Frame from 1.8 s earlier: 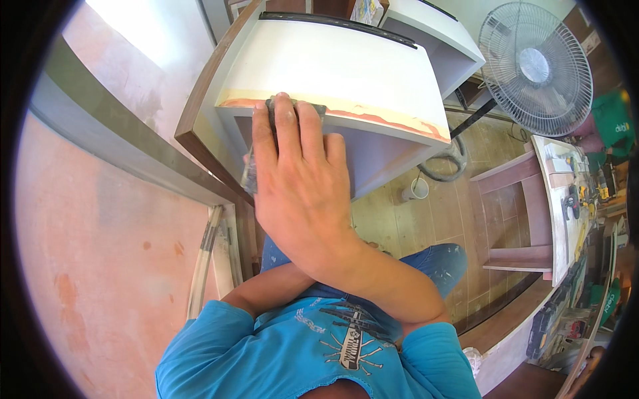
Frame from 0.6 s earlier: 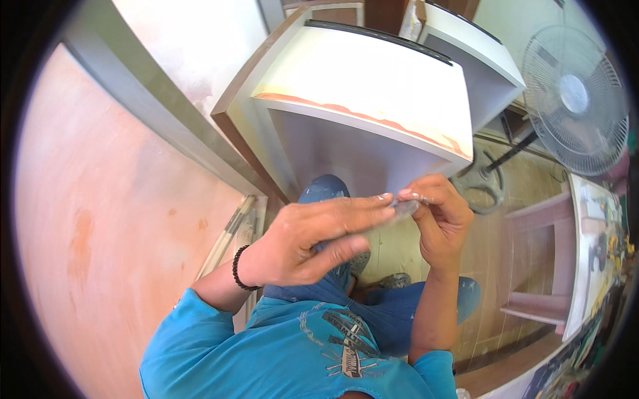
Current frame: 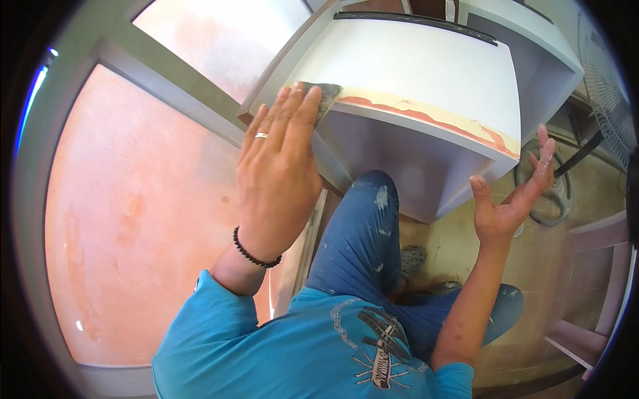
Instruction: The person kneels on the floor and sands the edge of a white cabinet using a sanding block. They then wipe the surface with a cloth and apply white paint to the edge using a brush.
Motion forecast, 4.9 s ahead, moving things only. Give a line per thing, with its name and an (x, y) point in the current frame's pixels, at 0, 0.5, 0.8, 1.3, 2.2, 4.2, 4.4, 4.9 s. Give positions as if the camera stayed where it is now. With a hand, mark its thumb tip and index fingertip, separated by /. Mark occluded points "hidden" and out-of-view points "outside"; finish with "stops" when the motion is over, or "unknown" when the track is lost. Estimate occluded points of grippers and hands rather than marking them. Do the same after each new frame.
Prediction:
dark folded sandpaper: (318, 101) (324, 114) (326, 123) (408, 116) (317, 96) (323, 92) (316, 99) (368, 99)
left hand: (299, 132)/(318, 92) (347, 140)/(326, 90) (349, 126)/(344, 94) (402, 136)/(404, 115) (349, 119)/(356, 97) (333, 130)/(355, 98) (337, 136)/(356, 100) (335, 137)/(367, 101)
right hand: (473, 170)/(547, 138) (464, 168)/(498, 136) (469, 170)/(498, 134) stops

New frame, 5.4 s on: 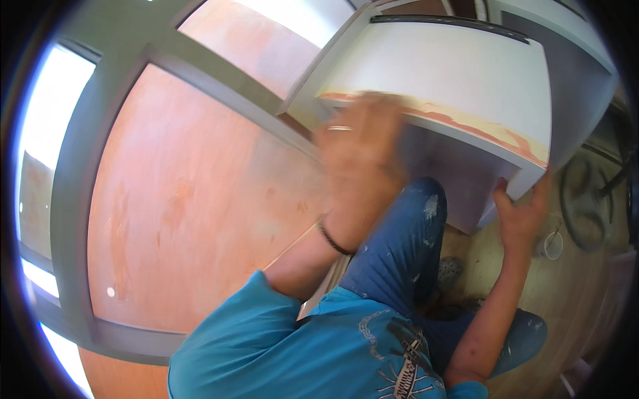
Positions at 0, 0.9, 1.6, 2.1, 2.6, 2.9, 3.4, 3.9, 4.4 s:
dark folded sandpaper: (379, 99) (333, 96) (356, 95) (405, 98) (373, 129) hidden hidden hidden hidden
left hand: (385, 137)/(412, 109) (357, 126)/(374, 94) (380, 125)/(393, 100) (387, 136)/(407, 104) (345, 162)/(357, 133) (452, 260)/(469, 250) (481, 274)/(494, 267) (487, 277)/(493, 275) (490, 275)/(494, 274)
right hand: (507, 184)/(527, 148) (506, 186)/(535, 139) (504, 184)/(529, 139) (505, 185)/(529, 141) (507, 178)/(532, 140) (494, 161)/(528, 98) (340, 152)/(326, 106) (324, 161)/(341, 87) (323, 157)/(337, 110)

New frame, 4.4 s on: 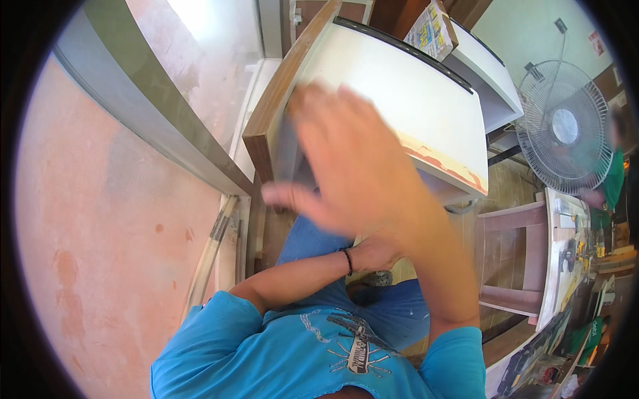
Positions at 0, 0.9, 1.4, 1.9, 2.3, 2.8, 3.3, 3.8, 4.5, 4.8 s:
dark folded sandpaper: hidden hidden (389, 233) (378, 244) (392, 254) (395, 239) stops
white cloth: hidden hidden (450, 384) (450, 384) (450, 384) (450, 384) (441, 387) (485, 389) (481, 269) (461, 277)
left hand: (405, 254)/(405, 252) (401, 256)/(401, 254) (399, 220)/(410, 227) (398, 237)/(400, 242) (396, 248)/(392, 245) (379, 252)/(373, 228) (376, 256)/(382, 232) (386, 256)/(396, 236) (442, 284)/(464, 277) (418, 272)/(447, 268)
right hand: (285, 190)/(301, 127) (331, 90)/(345, 72) (455, 229)/(457, 221) (403, 247)/(404, 246) (424, 251)/(422, 246) (459, 278)/(471, 269) (433, 384)/outside (485, 397)/(488, 390) (500, 301)/(478, 255) (495, 304)/(459, 248)

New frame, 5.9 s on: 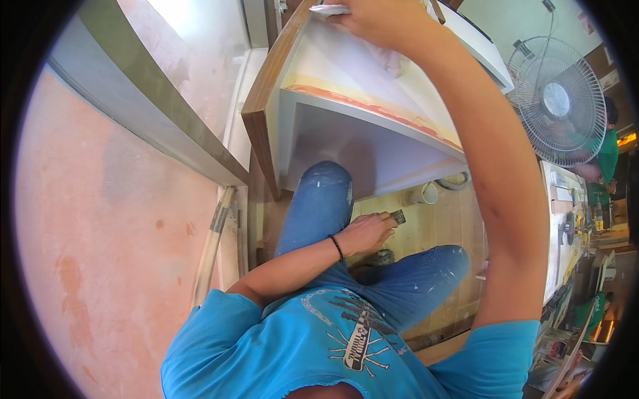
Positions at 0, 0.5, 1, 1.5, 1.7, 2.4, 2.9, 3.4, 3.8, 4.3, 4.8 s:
white cloth: (334, 12) (291, 158) (289, 84) (341, 29) (297, 102) (336, 43) (343, 44) (344, 81) (362, 175) (503, 287) (503, 180)
left hand: (392, 232)/(394, 225) (392, 238)/(394, 232) (387, 239)/(388, 234) (391, 243)/(392, 237) (387, 241)/(388, 235) (388, 246)/(387, 240) (387, 249)/(387, 242) (384, 253)/(384, 245) (381, 254)/(380, 246) (379, 255)/(378, 245) (366, 247)/(369, 235)
right hand: (343, 15)/(336, 12) (336, 123)/(296, 127) (316, 94)/(309, 87) (346, 38)/(343, 33) (333, 86)/(317, 84) (346, 49)/(325, 46) (359, 49)/(323, 45) (349, 71)/(320, 62) (369, 135)/(339, 123) (518, 273)/(516, 261) (470, 166)/(478, 149)

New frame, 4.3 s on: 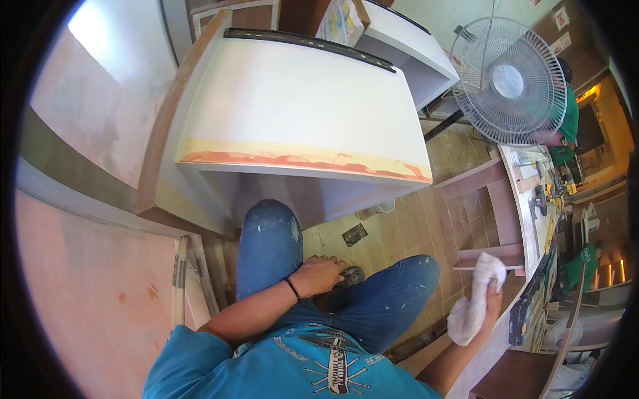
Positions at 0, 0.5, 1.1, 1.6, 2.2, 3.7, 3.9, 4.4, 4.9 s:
white cloth: (476, 297) (415, 193) (175, 168) (451, 239) (314, 253) (419, 247) (446, 283) outside (431, 362)
left hand: (343, 279)/(340, 268) (329, 272)/(329, 259) (322, 263)/(322, 249) (346, 265)/(346, 255) (316, 264)/(293, 227) (411, 262)/(419, 229) (418, 274)/(434, 245) (410, 252)/(415, 241) (390, 257)/(396, 250)
right hand: (492, 273)/(488, 259) (413, 189)/(420, 167) (199, 198)/(188, 175) (462, 222)/(469, 208) (366, 272)/(369, 232) (412, 246)/(426, 230) (449, 281)/(460, 272) (459, 397)/(461, 396) (418, 366)/(432, 364)

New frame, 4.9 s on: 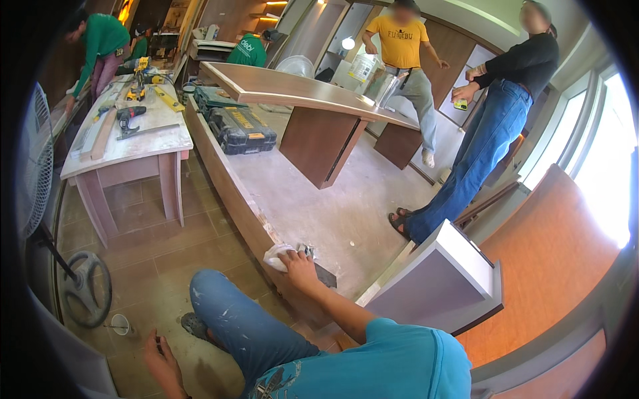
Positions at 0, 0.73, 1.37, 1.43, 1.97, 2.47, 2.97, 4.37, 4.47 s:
left hand: (159, 342)/(152, 333) (170, 344)/(162, 334) (171, 343)/(162, 332) (171, 344)/(162, 333) (173, 345)/(162, 333) (173, 346)/(161, 333) (173, 346)/(163, 334) (179, 350)/(164, 336) (179, 351)/(166, 336)
right hand: (285, 270)/(281, 254) (289, 270)/(293, 246) (287, 267)/(294, 244) (287, 266)/(294, 244) (288, 267)/(295, 243) (288, 266)/(295, 243) (290, 266)/(296, 242) (290, 265)/(295, 250) (291, 266)/(297, 250)

